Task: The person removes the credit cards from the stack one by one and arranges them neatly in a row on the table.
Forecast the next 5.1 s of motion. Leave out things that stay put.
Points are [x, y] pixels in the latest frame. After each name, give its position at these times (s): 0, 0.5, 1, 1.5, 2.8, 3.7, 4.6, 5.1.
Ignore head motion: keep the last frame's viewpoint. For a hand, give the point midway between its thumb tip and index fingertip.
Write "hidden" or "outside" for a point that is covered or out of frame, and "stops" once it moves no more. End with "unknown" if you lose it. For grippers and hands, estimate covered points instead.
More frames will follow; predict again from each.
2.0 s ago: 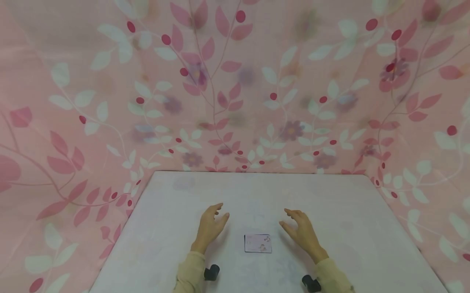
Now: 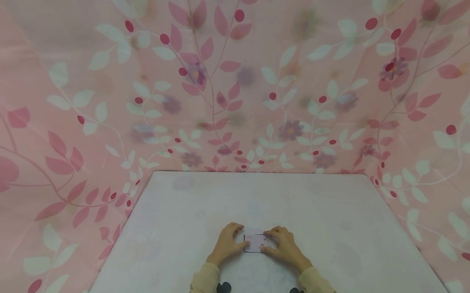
pale pink floral card: [257, 243] [257, 243] [258, 243] [258, 243] [258, 241] [254, 234] [241, 221] [233, 214]
left hand: [245, 236] [249, 245] [249, 244] [249, 245] [249, 243] [245, 235] [232, 221] [225, 213]
right hand: [261, 244] [262, 247] [263, 246] [263, 246] [262, 244] [259, 238] [246, 223] [238, 216]

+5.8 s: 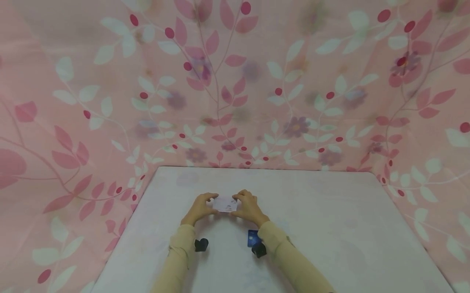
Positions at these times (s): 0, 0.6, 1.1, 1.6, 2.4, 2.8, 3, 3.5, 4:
pale pink floral card: [225, 204] [219, 205] [216, 208] stops
left hand: [217, 205] [210, 207] [208, 210] stops
right hand: [229, 207] [223, 209] stops

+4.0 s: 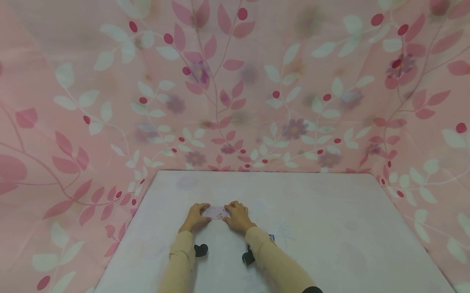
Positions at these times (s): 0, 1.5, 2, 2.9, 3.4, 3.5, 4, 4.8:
left hand: [208, 214] [210, 212] [216, 217] [234, 223] [241, 229] [243, 230] [248, 234] [254, 241]
right hand: [222, 214] [230, 211] [236, 214] [249, 224] [259, 230] [262, 231] [273, 238] [276, 242]

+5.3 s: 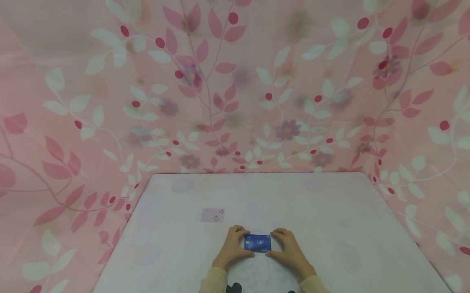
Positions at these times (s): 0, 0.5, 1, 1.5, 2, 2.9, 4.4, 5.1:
left hand: [251, 246] [251, 246] [251, 246] [251, 246] [251, 245] [251, 245] [248, 243] [243, 237]
right hand: [268, 245] [265, 244] [262, 245] [263, 245] [263, 246] [264, 246] [262, 243] [260, 239]

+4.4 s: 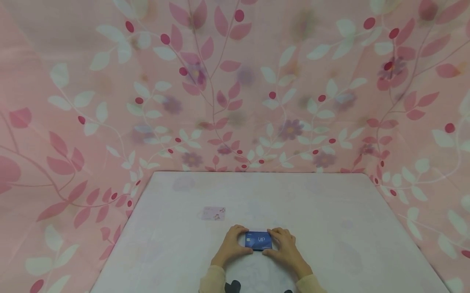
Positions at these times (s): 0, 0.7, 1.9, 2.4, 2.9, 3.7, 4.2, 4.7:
blue VIP card: [258, 240] [255, 235] [244, 217] [243, 215] [241, 214] stops
left hand: [250, 242] [245, 236] [236, 218] [234, 216] [232, 215] [231, 217] stops
right hand: [264, 242] [262, 238] [250, 219] [249, 217] [247, 216] stops

